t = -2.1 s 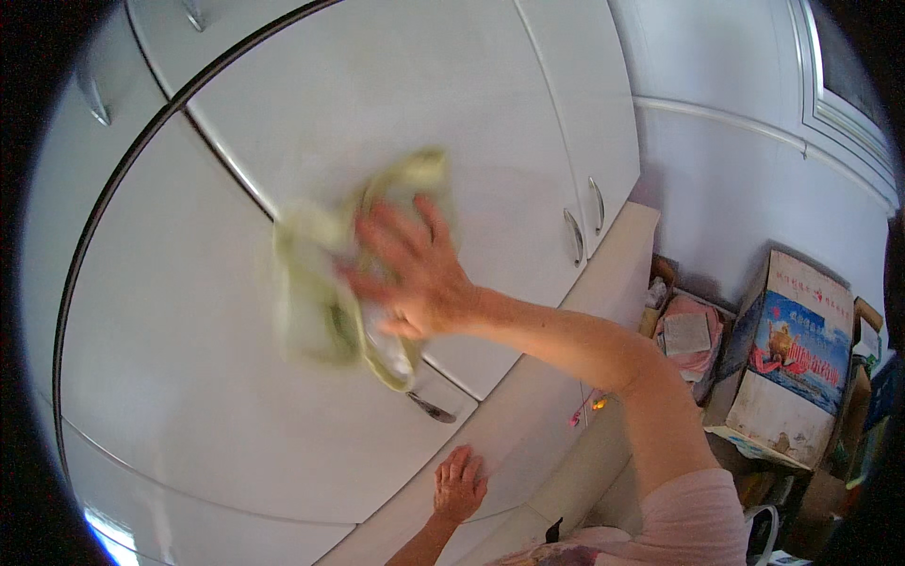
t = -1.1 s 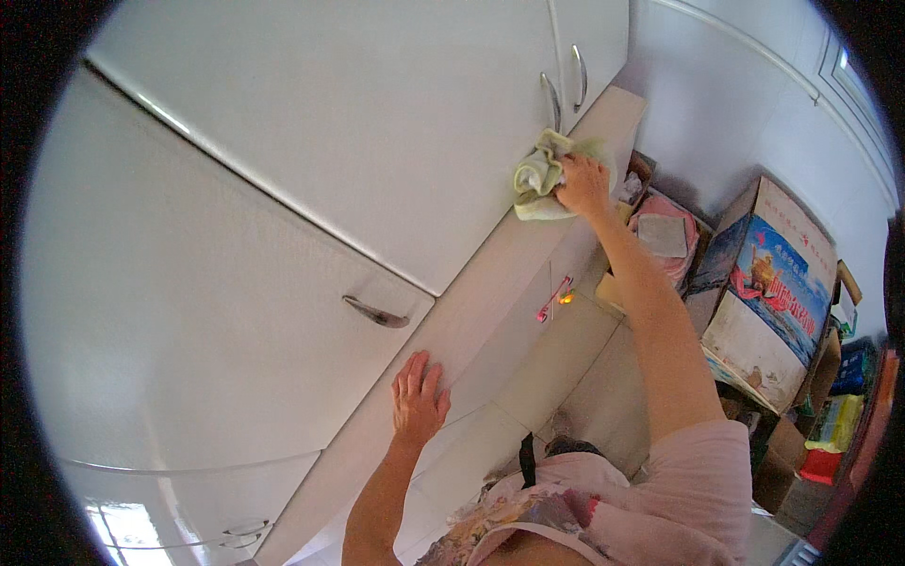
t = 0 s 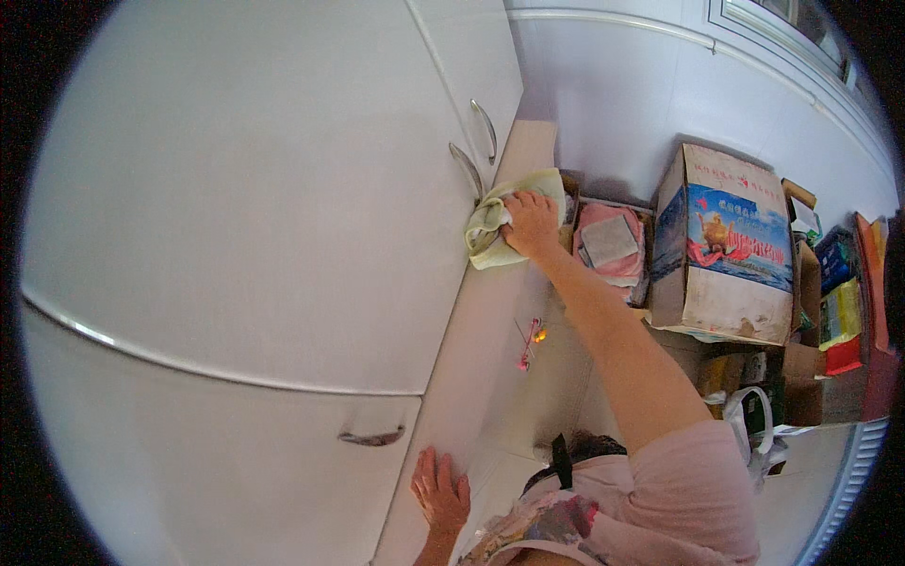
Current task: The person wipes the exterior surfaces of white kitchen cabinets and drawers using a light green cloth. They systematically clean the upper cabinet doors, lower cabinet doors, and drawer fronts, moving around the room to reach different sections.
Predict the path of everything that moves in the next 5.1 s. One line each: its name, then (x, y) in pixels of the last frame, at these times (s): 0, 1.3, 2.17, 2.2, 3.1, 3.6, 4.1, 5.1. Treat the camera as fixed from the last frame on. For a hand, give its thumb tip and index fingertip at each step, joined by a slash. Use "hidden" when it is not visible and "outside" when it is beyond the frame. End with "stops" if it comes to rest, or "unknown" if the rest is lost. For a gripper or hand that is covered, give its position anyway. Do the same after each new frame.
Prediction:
light green cloth: (509, 218) (443, 88) (381, 127) (382, 133) outside outside outside outside
left hand: (463, 479)/(445, 458) (511, 291)/(497, 268) (512, 285)/(497, 263) (514, 283)/(499, 261) (513, 283)/(497, 263) (512, 295)/(497, 269) stops
right hand: (507, 227)/(507, 203) (466, 108)/(452, 84) (412, 153)/(392, 99) (415, 167)/(378, 121) outside outside (397, 36)/outside outside

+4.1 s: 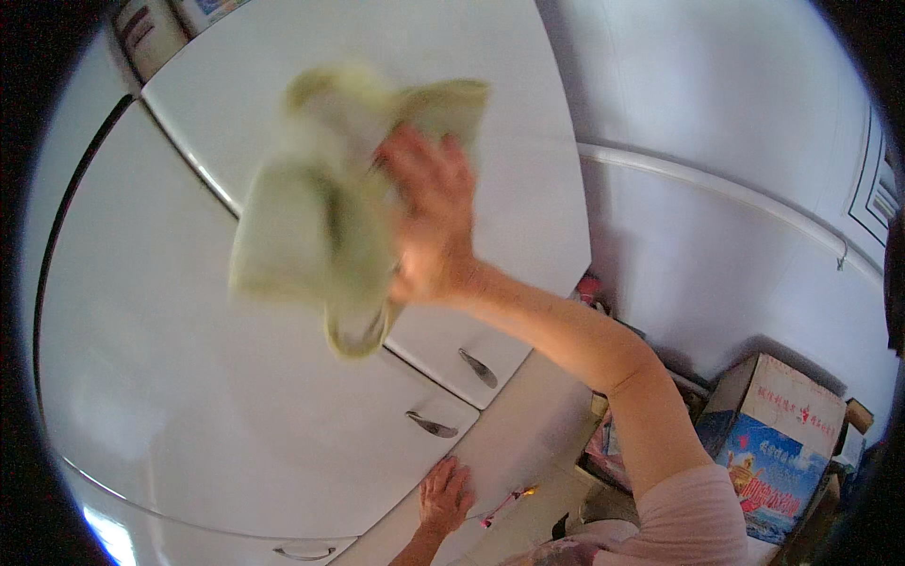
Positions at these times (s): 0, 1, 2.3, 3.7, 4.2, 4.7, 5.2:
light green cloth: (346, 198) (530, 135) (572, 318) outside (421, 523) (591, 341) (507, 499)
left hand: (471, 497)/(467, 471) (471, 493)/(467, 468) (469, 494)/(467, 469) outside outside outside outside
right hand: (359, 270)/(350, 191) (496, 150)/(537, 120) (578, 336)/(576, 310) outside (455, 535)/(417, 522) (604, 359)/(605, 321) (497, 497)/(495, 499)

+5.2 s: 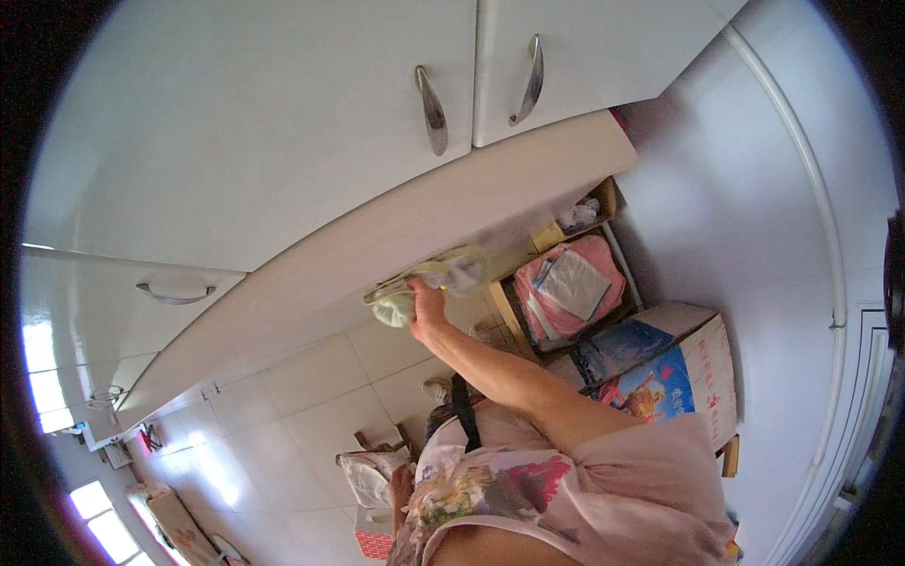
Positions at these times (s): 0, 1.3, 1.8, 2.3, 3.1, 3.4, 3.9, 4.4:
light green cloth: (424, 283) (445, 324) (326, 316) (347, 308) (259, 345) (404, 289) (247, 357) (310, 331)
left hand: (407, 469)/(406, 463) (449, 364)/(429, 340) (329, 302)/(331, 300) (331, 319)/(337, 299) (252, 350)/(255, 338) (359, 292)/(377, 280) (242, 363)/(247, 353) (297, 342)/(310, 325)
right hand: (415, 276)/(411, 277) (470, 359)/(460, 326) (282, 310)/(251, 305) (270, 325)/(245, 321) (268, 328)/(247, 316) (276, 319)/(253, 308) (277, 323)/(256, 307) (278, 322)/(260, 303)

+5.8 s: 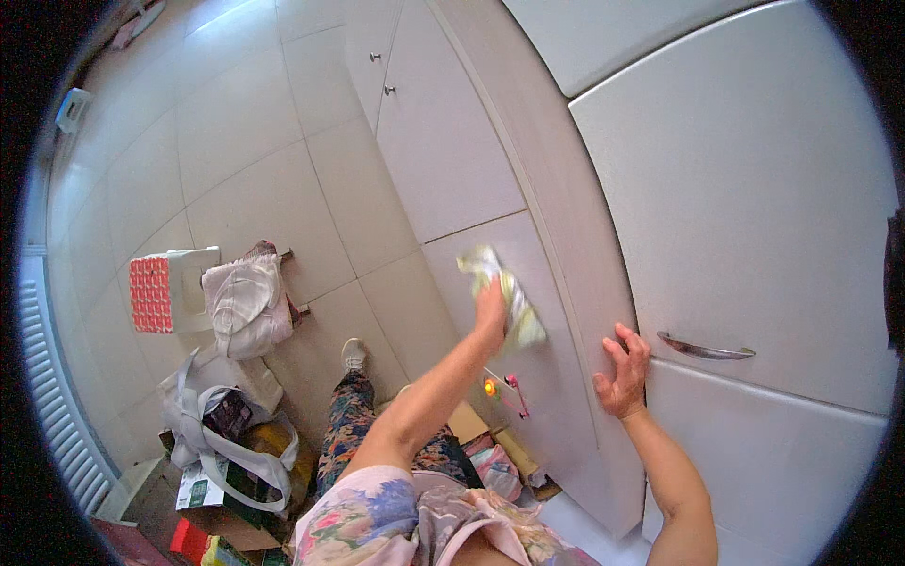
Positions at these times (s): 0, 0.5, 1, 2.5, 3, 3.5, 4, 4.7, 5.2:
light green cloth: (502, 294) (496, 295) (472, 183) (433, 178) (462, 187) (399, 128) (410, 167) (450, 262) (437, 70)
left hand: (495, 274)/(503, 281) (485, 274)/(501, 276) (470, 180)/(471, 174) (417, 155)/(425, 166) (466, 178)/(460, 186) (395, 116)/(403, 126) (408, 155)/(412, 163) (440, 242)/(448, 258) (470, 85)/(454, 43)

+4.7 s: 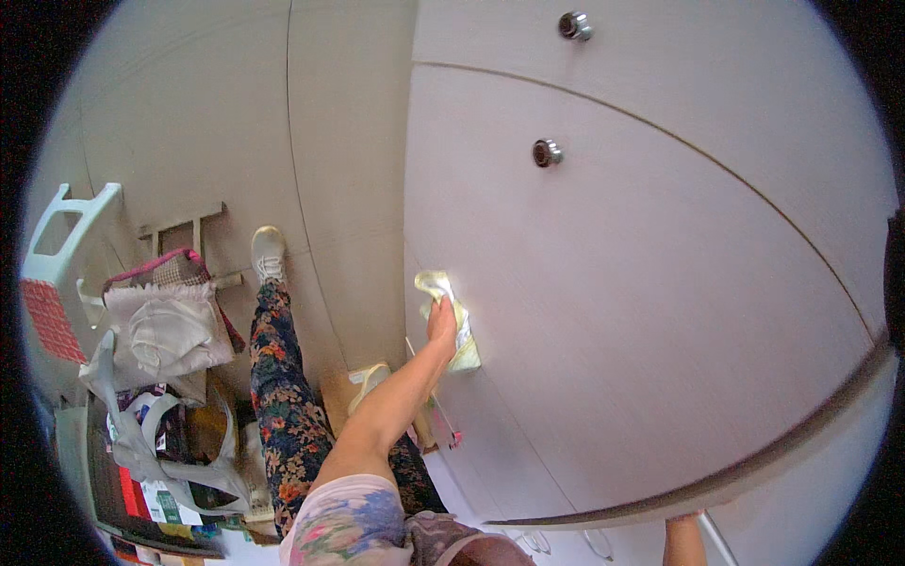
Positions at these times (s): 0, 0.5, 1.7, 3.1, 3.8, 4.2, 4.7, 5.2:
light green cloth: (447, 320) (674, 358) hidden outside (470, 49) outside (437, 190) outside
left hand: (444, 294)/(441, 299) (667, 404)/(726, 385) unknown
right hand: (674, 508)/(715, 480) (685, 470)/(722, 430) (717, 477)/(764, 452) unknown

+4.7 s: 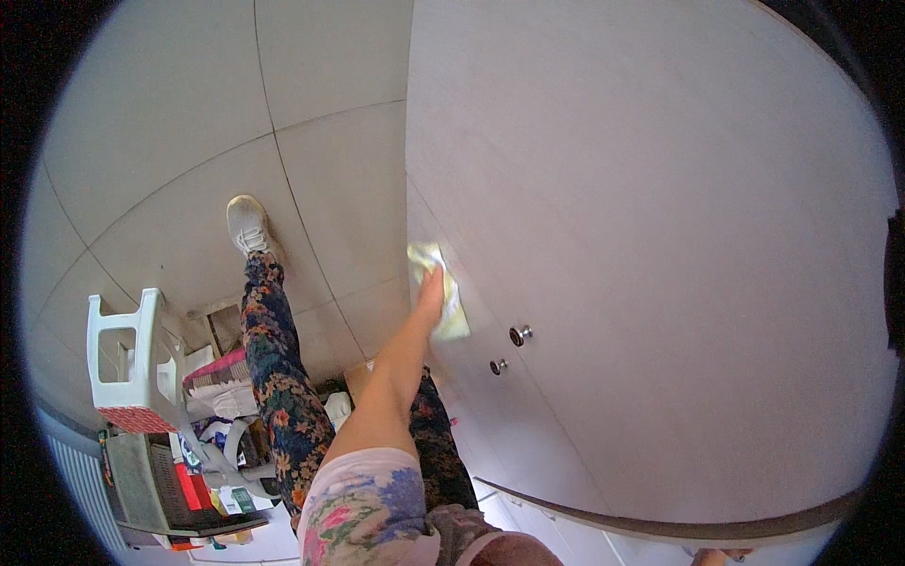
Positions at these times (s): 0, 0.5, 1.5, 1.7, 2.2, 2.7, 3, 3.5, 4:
light green cloth: (438, 289) (576, 198) (603, 424) hidden hidden (662, 490) (560, 490) (523, 472) (502, 471)
left hand: (434, 259)/(432, 262) (603, 232)/(573, 178) (650, 416)/(633, 365) unknown
right hand: (746, 522)/(778, 502) (750, 501)/(787, 474) (757, 471)/(791, 462) (758, 478)/(788, 479) (764, 474)/(780, 470) (294, 457)/(296, 445) (192, 408)/(187, 402) (263, 441)/(255, 429) (223, 418)/(214, 411)

